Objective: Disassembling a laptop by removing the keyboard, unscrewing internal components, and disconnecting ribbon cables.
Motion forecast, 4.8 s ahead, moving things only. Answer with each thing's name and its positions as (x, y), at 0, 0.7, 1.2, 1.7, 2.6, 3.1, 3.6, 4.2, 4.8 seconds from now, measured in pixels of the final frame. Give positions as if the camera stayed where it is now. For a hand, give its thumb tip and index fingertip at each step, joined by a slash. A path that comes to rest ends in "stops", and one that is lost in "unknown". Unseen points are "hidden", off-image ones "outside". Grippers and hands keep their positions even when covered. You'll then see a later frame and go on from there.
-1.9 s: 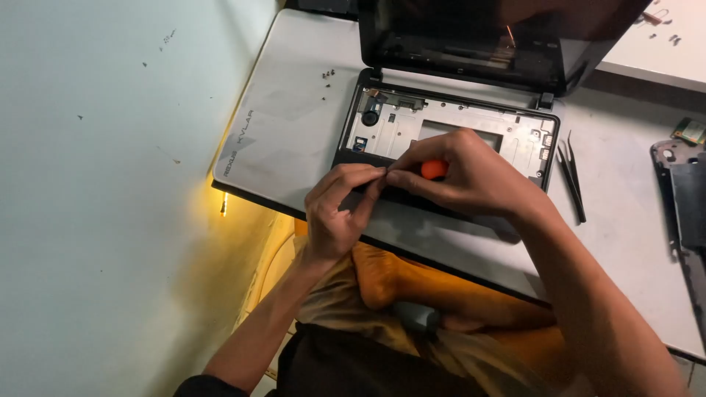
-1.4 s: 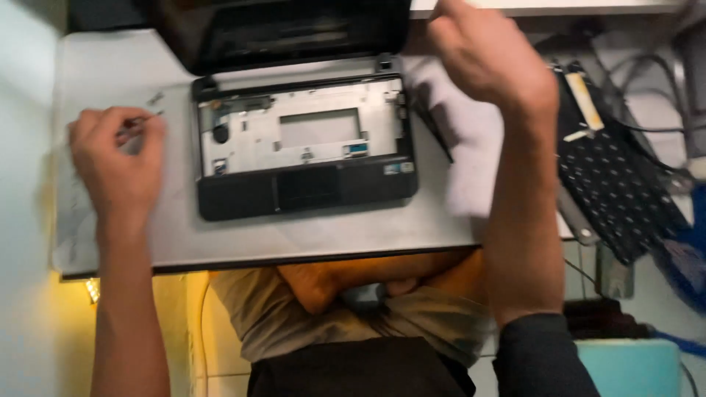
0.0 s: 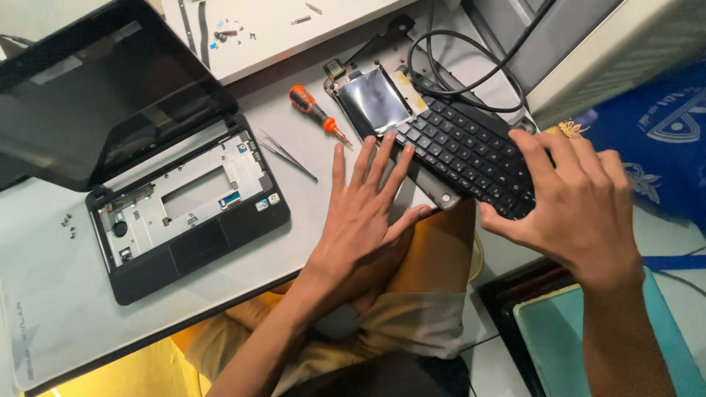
black laptop keyboard: (477, 158) (506, 186) (223, 201) (139, 264) (169, 200) (193, 193) (199, 182) stops
left hand: (428, 208)/(409, 145) (394, 214)/(368, 154) (232, 271)/(212, 220) (165, 322)/(173, 299) (160, 247)/(150, 192) (189, 239)/(174, 187) (197, 234)/(164, 185) (198, 237)/(152, 186) (192, 232)/(159, 184)
right hand: (482, 203)/(521, 131) (600, 253)/(513, 192) (327, 254)/(283, 202) (301, 310)/(275, 246) (250, 183)/(235, 165) (254, 178)/(251, 180) (261, 188)/(251, 182) (255, 193)/(246, 183) (261, 181)/(245, 171)

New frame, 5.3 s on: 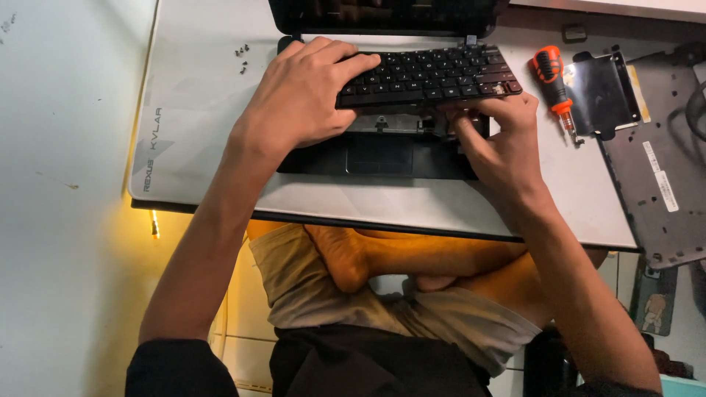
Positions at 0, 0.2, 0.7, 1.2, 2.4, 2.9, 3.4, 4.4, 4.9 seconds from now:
black laptop keyboard: (406, 77) (400, 78) (394, 78) (386, 83) (381, 83) (378, 90) (380, 87) (378, 99) (383, 96)
left hand: (338, 106)/(372, 56) (329, 93)/(371, 59) (361, 75)/(387, 63) (364, 113)/(384, 67) (428, 187)/(412, 129) (424, 188)/(414, 131) (426, 186)/(415, 128) (427, 191)/(410, 134) (426, 190)/(412, 128)
right hand: (456, 120)/(442, 111) (458, 119)/(444, 115) (441, 139)/(441, 126) (437, 146)/(445, 135) (439, 188)/(428, 128) (444, 173)/(436, 133) (445, 192)/(430, 135) (457, 177)/(436, 149) (456, 175)/(437, 142)

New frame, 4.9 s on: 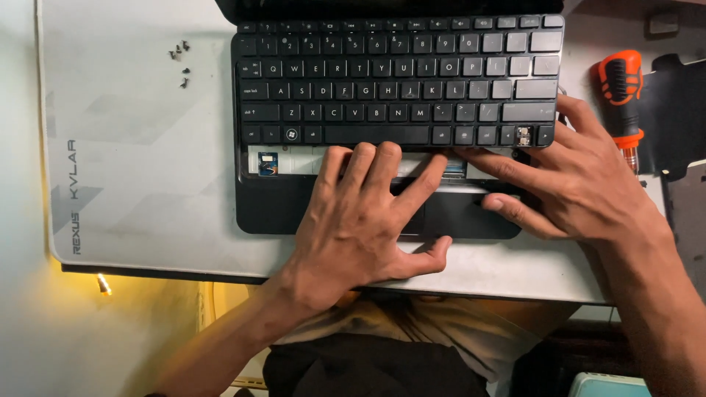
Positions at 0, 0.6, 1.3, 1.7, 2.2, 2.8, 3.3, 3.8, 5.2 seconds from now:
left hand: (449, 233)/(438, 149) (451, 232)/(440, 152) (451, 229)/(433, 149) (449, 231)/(442, 149) (447, 224)/(447, 160) (448, 229)/(449, 159) stops
right hand: (487, 196)/(467, 150) (489, 205)/(473, 159) (482, 200)/(465, 150) (485, 198)/(463, 148) (483, 189)/(483, 134) (481, 193)/(461, 137) (481, 190)/(459, 139) (480, 190)/(461, 135) (481, 194)/(456, 139)

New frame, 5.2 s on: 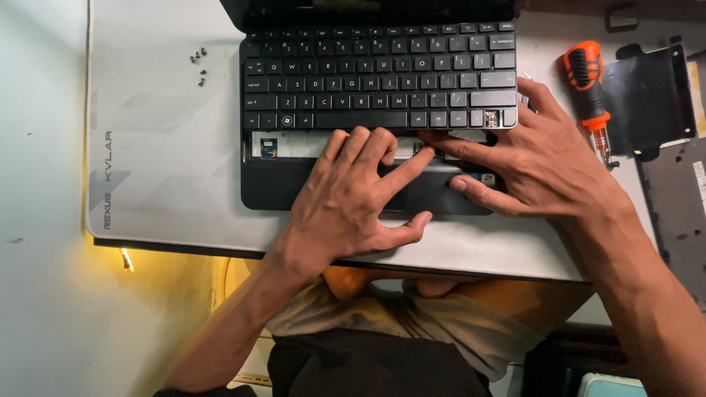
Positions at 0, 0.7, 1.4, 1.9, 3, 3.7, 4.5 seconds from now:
left hand: (427, 208)/(426, 145) (428, 207)/(417, 131) (430, 208)/(414, 138) (431, 207)/(412, 137) (430, 213)/(419, 144) (427, 214)/(421, 150) (430, 212)/(413, 142)
right hand: (458, 180)/(433, 133) (459, 184)/(441, 145) (458, 183)/(438, 147) (461, 183)/(443, 144) (465, 187)/(447, 141) (462, 186)/(439, 140) (461, 182)/(443, 149)

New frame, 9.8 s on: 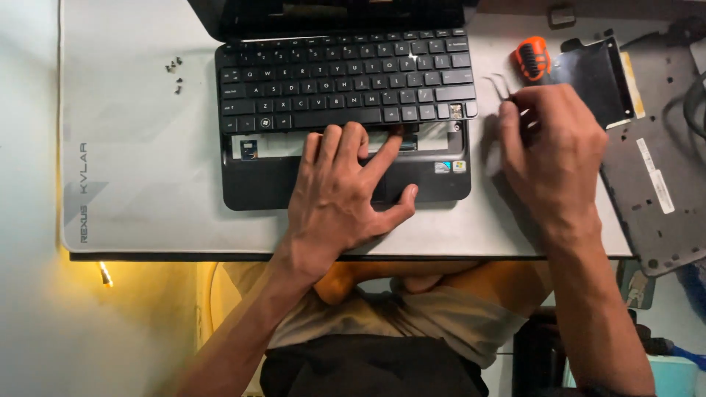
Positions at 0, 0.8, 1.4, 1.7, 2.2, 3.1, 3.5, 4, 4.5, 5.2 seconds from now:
black curved tweezers: (512, 108) (462, 136) (462, 136) (462, 139) (458, 146) (460, 140) (458, 142) (449, 152) (452, 149) (458, 149)
right hand: (511, 105)/(517, 103) (459, 149)/(441, 142) (455, 153)/(438, 143) (454, 158)/(439, 145) (454, 172)/(429, 153) (455, 165)/(435, 141) (457, 162)/(446, 137) (446, 158)/(438, 142) (440, 152)/(440, 141) (442, 152)/(442, 140)

